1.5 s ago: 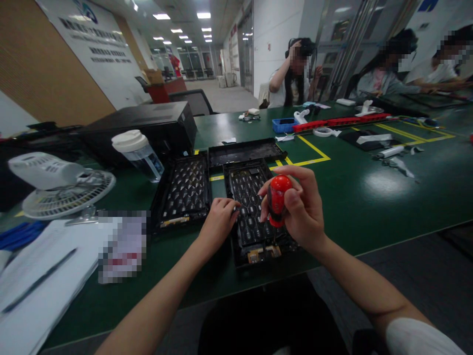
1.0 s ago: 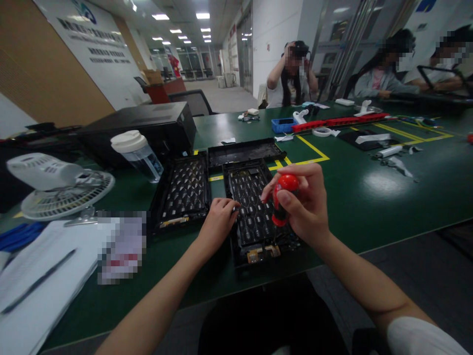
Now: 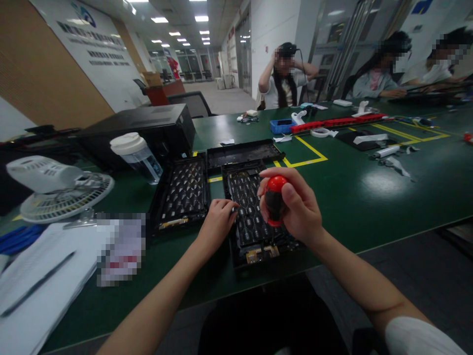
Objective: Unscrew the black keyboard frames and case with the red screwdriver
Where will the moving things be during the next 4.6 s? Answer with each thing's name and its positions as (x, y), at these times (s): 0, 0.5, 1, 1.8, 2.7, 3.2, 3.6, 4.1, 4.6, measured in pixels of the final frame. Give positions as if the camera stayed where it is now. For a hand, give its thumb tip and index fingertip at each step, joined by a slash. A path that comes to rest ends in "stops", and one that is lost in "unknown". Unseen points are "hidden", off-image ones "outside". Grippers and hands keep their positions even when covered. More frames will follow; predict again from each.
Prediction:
right hand: (283, 187)/(266, 175) (276, 197)/(282, 181) (301, 177)/(273, 173) (272, 191)/(289, 180) (288, 187)/(274, 182) (271, 200)/(289, 185) (290, 182)/(267, 178) (282, 189)/(269, 180) (278, 191)/(276, 180)

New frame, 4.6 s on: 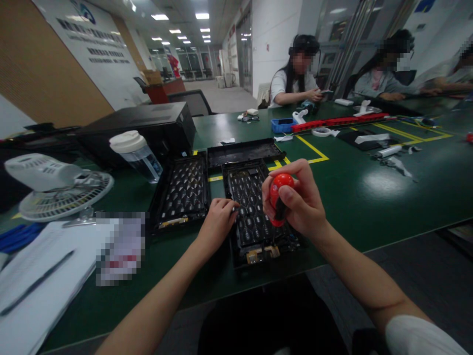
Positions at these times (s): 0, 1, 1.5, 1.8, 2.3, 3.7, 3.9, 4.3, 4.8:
red and black screwdriver: (279, 203) (285, 203) (287, 203) (288, 203) (291, 205) (316, 180) (319, 180) (321, 182) (324, 186)
left hand: (236, 212)/(240, 208) (236, 212)/(240, 208) (236, 212)/(240, 208) (236, 212)/(240, 208) (242, 212)/(242, 211) (259, 226)/(257, 221) (258, 225)/(256, 222) (258, 224)/(256, 221) (260, 229)/(261, 226)
right hand: (281, 191)/(278, 180) (278, 185)/(290, 177) (278, 190)/(294, 179) (276, 189)/(295, 179) (283, 186)/(299, 179) (341, 144)/(340, 156) (348, 144)/(344, 156) (352, 147)/(346, 158) (358, 159)/(346, 163)

